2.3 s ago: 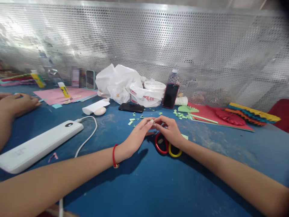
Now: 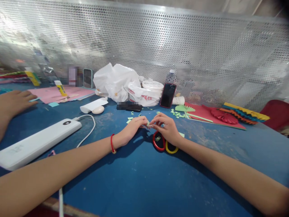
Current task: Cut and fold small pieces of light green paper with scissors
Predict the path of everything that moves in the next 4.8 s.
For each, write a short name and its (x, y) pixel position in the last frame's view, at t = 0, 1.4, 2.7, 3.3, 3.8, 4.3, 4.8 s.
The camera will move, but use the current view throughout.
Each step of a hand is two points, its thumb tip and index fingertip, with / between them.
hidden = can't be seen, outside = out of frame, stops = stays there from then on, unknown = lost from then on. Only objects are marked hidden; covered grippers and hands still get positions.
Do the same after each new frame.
left hand: (150, 122)/(148, 127) (148, 122)/(149, 125) (153, 119)/(149, 128) (152, 120)/(148, 128) (151, 120)/(148, 128) (150, 115)/(148, 131) (152, 120)/(149, 131)

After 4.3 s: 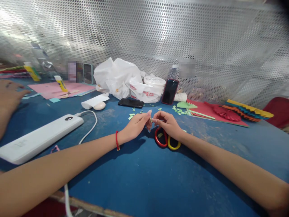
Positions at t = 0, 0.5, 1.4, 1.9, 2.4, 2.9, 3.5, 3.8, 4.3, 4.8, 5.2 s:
small folded light green paper piece: (151, 120) (152, 122) (153, 127) (153, 129) (154, 125) (153, 125) (151, 121) stops
left hand: (152, 111)/(151, 127) (154, 116)/(151, 127) (157, 122)/(150, 133) (158, 124)/(151, 134) (156, 118)/(152, 131) (157, 120)/(152, 129) (155, 116)/(152, 123) (156, 117)/(150, 125) (150, 123)/(151, 127) (151, 124)/(151, 127) (152, 123)/(153, 125)
right hand: (152, 119)/(155, 121) (152, 121)/(156, 119) (151, 132)/(159, 121) (151, 132)/(160, 123) (153, 128)/(164, 125) (151, 128)/(160, 120) (154, 124)/(154, 122) (154, 122)/(153, 123) (152, 124)/(154, 124) (153, 124)/(154, 124) (153, 121)/(155, 122)

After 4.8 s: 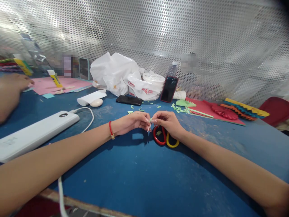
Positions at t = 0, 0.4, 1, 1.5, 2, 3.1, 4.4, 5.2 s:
scissors with red and yellow handles: (165, 134) (165, 134) (165, 134) (165, 134) (165, 134) (165, 134) (158, 133) (173, 128)
small folded light green paper piece: (150, 121) (150, 119) (150, 117) (150, 119) (151, 119) hidden (145, 120) (142, 113)
left hand: (149, 122)/(149, 124) (150, 121)/(151, 123) (151, 119)/(152, 122) (152, 120)/(153, 123) (155, 122)/(152, 124) (153, 127)/(152, 129) (149, 123)/(145, 126) (146, 116)/(144, 118)
right hand: (151, 121)/(153, 122) (151, 118)/(153, 119) (151, 117)/(153, 118) (151, 118)/(152, 120) (151, 119)/(152, 120) (149, 120)/(153, 127) (157, 131)/(160, 130) (169, 132)/(175, 127)

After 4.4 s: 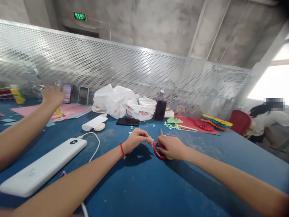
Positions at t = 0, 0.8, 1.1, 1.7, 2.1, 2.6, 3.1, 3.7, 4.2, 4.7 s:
scissors with red and yellow handles: (161, 148) (171, 142) (184, 137) (179, 143) (175, 147) (177, 146) (175, 154) stops
small folded light green paper piece: (150, 139) (148, 133) (150, 135) (158, 138) (158, 138) (161, 140) stops
left hand: (154, 140)/(151, 143) (152, 135)/(149, 137) (154, 136)/(151, 138) (162, 142)/(159, 144) (161, 142)/(159, 144) (165, 144)/(163, 146) stops
right hand: (158, 147)/(160, 146) (169, 147)/(172, 142) (170, 138)/(172, 142) (171, 145)/(178, 152) (168, 153)/(176, 155) (172, 154)/(173, 156) (173, 163)/(180, 165) (174, 165)/(182, 167) (172, 164)/(183, 168) (172, 163)/(185, 168)

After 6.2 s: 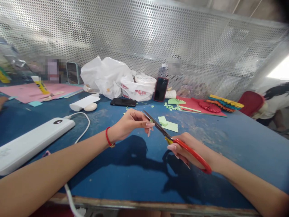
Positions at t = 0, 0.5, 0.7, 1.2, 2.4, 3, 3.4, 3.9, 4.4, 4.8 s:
scissors with red and yellow handles: (170, 139) (171, 138) (173, 131) (168, 120) (173, 122) stops
right hand: (166, 148)/(179, 157) (164, 149)/(179, 154) (165, 139)/(177, 145) (173, 124)/(173, 120) (152, 124)/(154, 130) (150, 124)/(154, 131) (151, 125)/(153, 130) (152, 124)/(152, 128) (152, 127)/(153, 130) (150, 128)/(153, 130)

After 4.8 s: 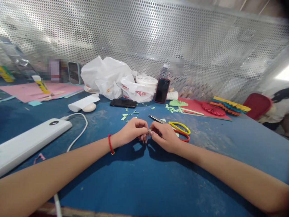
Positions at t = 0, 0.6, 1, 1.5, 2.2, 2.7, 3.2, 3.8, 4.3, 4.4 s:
left hand: (150, 133)/(148, 135) (149, 132)/(148, 134) (149, 132)/(149, 133) (151, 129)/(149, 131) (155, 129)/(152, 129) (153, 135)/(151, 132) (155, 131)/(153, 133) (154, 133)/(152, 135) (153, 137)/(150, 138) (153, 137)/(150, 138)
right hand: (149, 132)/(152, 134) (152, 131)/(155, 130) (151, 129)/(153, 129) (152, 123)/(156, 128) (152, 124)/(156, 128) (151, 124)/(155, 128) (152, 124)/(155, 127) (151, 125)/(155, 129) (148, 127)/(151, 130) (149, 127)/(152, 130)

